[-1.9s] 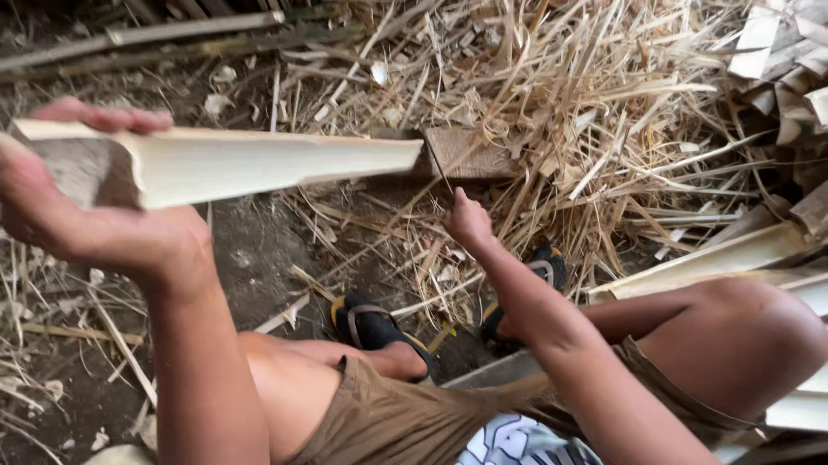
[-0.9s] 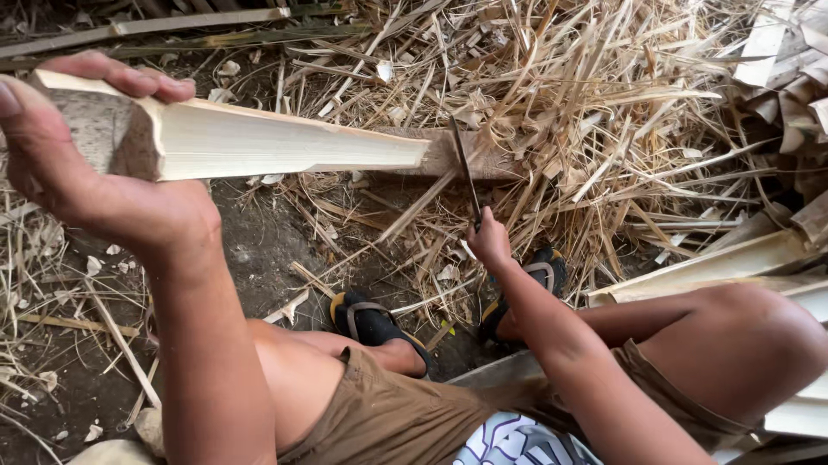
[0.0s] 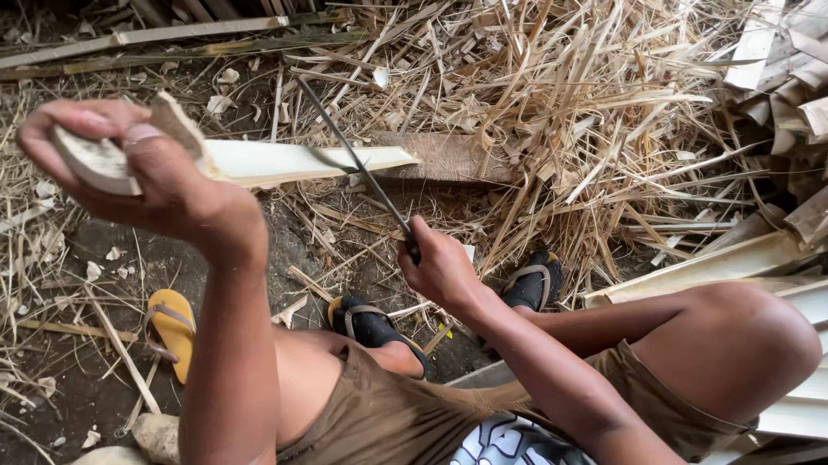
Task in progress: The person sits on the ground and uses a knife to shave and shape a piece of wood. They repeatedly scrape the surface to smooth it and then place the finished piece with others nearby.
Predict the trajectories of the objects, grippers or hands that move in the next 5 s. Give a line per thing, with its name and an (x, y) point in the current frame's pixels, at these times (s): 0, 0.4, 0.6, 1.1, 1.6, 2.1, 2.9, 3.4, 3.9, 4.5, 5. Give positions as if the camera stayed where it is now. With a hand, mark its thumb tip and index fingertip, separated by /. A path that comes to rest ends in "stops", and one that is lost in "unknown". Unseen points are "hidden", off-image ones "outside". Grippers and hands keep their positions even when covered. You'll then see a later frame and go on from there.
machete with blue-tipped handle: (373, 183) (438, 200) (436, 212) (379, 198) (418, 197) (510, 195) (474, 206) (420, 173) (418, 167) (408, 157) (417, 158)
long split bamboo slat: (252, 163) (242, 176) (225, 189) (199, 150) (239, 148) (297, 117) (282, 107) (202, 118) (195, 134) (187, 120) (197, 108)
left hand: (148, 126)/(112, 125) (118, 145)/(20, 135) (168, 157)/(28, 157) (189, 118)/(46, 106) (122, 51)/outside (318, 115)/(261, 51) (269, 57)/(271, 45) (208, 80)/(208, 70) (213, 101)/(213, 99) (233, 94)/(227, 90) (247, 87)/(240, 75)
right hand: (398, 246)/(414, 241) (449, 235)/(456, 229) (444, 248)/(452, 244) (408, 262)/(418, 255) (438, 241)/(445, 234) (493, 225)/(499, 222) (468, 238)/(475, 236) (418, 205)/(426, 199) (424, 191)/(431, 185) (417, 210)/(423, 202) (423, 208)/(433, 195)

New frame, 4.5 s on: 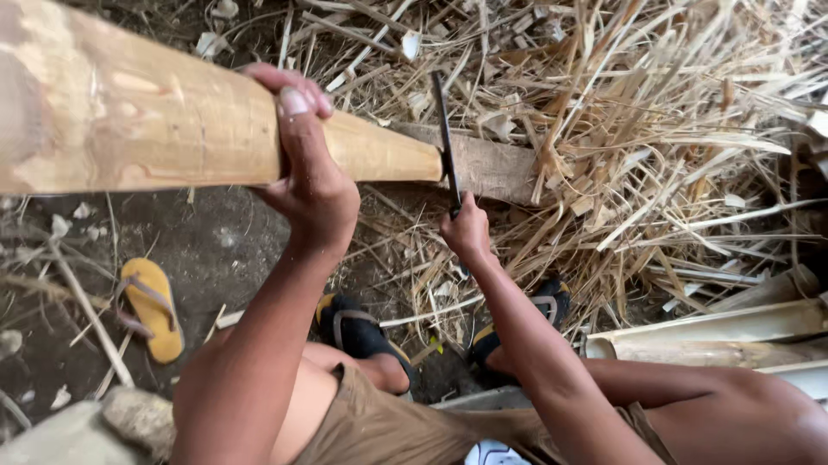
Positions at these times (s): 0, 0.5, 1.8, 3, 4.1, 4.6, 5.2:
machete with blue-tipped handle: (449, 161) (458, 164) (502, 221) (444, 216) (441, 184) (460, 194) (438, 191)
long split bamboo slat: (246, 132) (257, 116) (429, 188) (291, 189) (275, 189) (272, 202) (310, 230)
left hand: (302, 109)/(296, 102) (316, 100)/(312, 84) (376, 228)/(360, 223) (193, 151)/(133, 82) (197, 184)/(122, 122) (195, 182)/(96, 99) (280, 252)/(214, 197)
right hand: (446, 219)/(454, 212) (453, 218)/(466, 206) (483, 264)/(492, 254) (450, 266)/(462, 258) (452, 240)/(458, 232) (467, 231)/(481, 206) (437, 256)/(450, 244)

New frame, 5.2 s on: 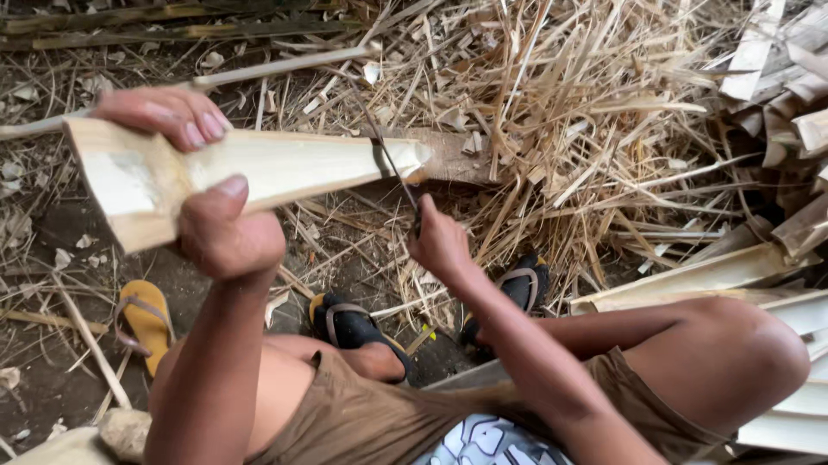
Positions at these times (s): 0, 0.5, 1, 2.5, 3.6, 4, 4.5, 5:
machete with blue-tipped handle: (396, 171) (402, 173) (413, 157) (417, 159) (337, 145) (402, 194) (409, 184) (376, 194)
long split bamboo slat: (259, 168) (221, 162) (244, 100) (284, 99) (225, 134) (224, 152) (202, 138) (231, 124)
left hand: (236, 191)/(169, 136) (150, 159)/(59, 82) (220, 91)/(137, 25) (290, 67)/(225, 34) (133, 83)/(163, 93) (126, 105)/(174, 134) (97, 97)/(149, 128) (183, 85)/(99, 41)
right hand: (404, 231)/(414, 218) (414, 226)/(420, 214) (425, 218)/(432, 206) (435, 212)/(441, 210) (398, 238)/(396, 230) (422, 232)/(424, 240) (434, 237)/(435, 249) (408, 248)/(410, 253)

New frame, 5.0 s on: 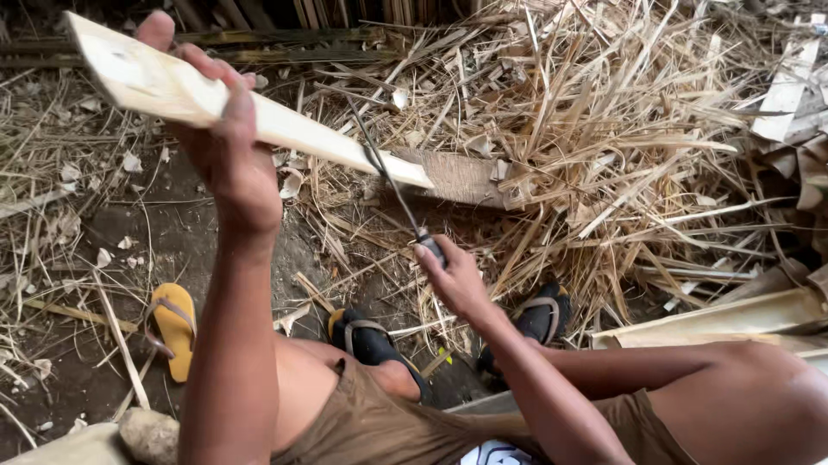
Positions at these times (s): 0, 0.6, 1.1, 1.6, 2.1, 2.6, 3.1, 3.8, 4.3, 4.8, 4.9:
machete with blue-tipped handle: (396, 194) (384, 173) (414, 181) (442, 188) (411, 186) (425, 178) (463, 212) (574, 81) (462, 114) (460, 160) (465, 139)
long split bamboo slat: (265, 119) (268, 72) (284, 75) (295, 79) (306, 81) (293, 75) (259, 76) (245, 94) (248, 98) (251, 96) (253, 92)
left hand: (225, 81)/(153, 39) (260, 86)/(191, 24) (258, 90)/(202, 18) (271, 86)/(223, 23) (297, 62)/(236, 14) (250, 7)/(213, 8) (261, 28)/(268, 14) (184, 26)/(209, 38) (191, 27)/(202, 25) (233, 36)/(238, 33) (240, 37)/(242, 35)
right hand: (425, 247)/(427, 253) (435, 247)/(433, 248) (447, 238)/(442, 241) (455, 230)/(458, 241) (435, 235)/(432, 238) (442, 219)/(440, 228) (457, 247)/(464, 243) (494, 154)/(514, 143) (459, 177)/(469, 181) (461, 209)/(466, 206) (467, 198)/(473, 196)

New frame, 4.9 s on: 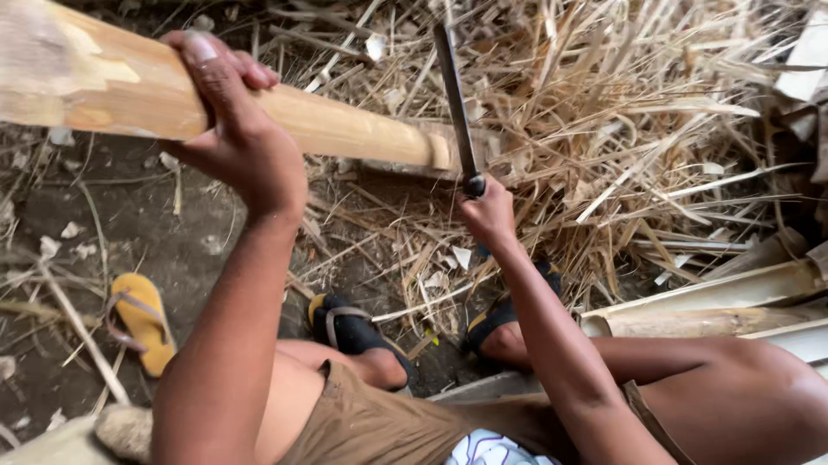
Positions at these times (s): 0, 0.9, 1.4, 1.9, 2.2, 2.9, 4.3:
machete with blue-tipped handle: (462, 129) (616, 74) (482, 125) (481, 142) (463, 114) stops
long split bamboo slat: (233, 106) (247, 86) (257, 91) (252, 100) (299, 87) (741, 202) hidden
left hand: (213, 46)/(217, 41) (200, 19)/(199, 11) (225, 24)/(222, 12) (186, 20)/(210, 30) outside (675, 275)/(685, 259) (670, 262)/(654, 243)
right hand: (464, 193)/(470, 192) (524, 135)/(522, 143) (475, 193)/(479, 196) (478, 197)/(489, 181) (487, 170)/(497, 120) (645, 293)/(676, 286) (669, 304)/(665, 297)

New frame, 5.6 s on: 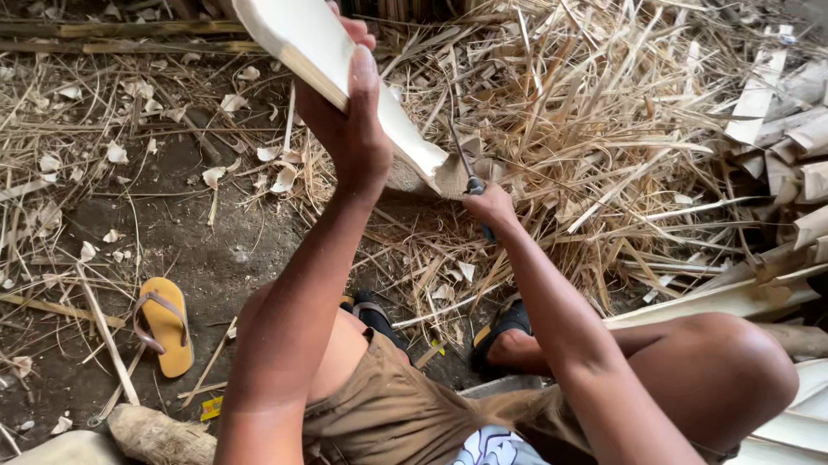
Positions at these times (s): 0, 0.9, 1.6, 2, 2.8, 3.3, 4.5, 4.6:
machete with blue-tipped handle: (466, 165) (563, 106) (454, 160) (465, 174) (464, 213) (464, 205) (465, 166) (453, 156)
wide curved bamboo piece: (356, 97) (373, 98) (387, 91) (376, 98) (338, 119) (330, 110) (394, 153) (404, 163)
left hand: (374, 65)/(346, 23) (382, 70)/(278, 22) (407, 75)/(305, 10) (401, 81)/(312, 13) (314, 102)/(219, 40) (295, 98)/(179, 69) (368, 153)/(294, 64) (396, 174)/(321, 100)
right hand: (478, 206)/(487, 186) (485, 202)/(503, 189) (461, 214)/(467, 202) (465, 212)/(472, 205) (472, 242)/(476, 231) (457, 295)/(441, 263) (470, 246)/(484, 237) (471, 257)/(488, 240)

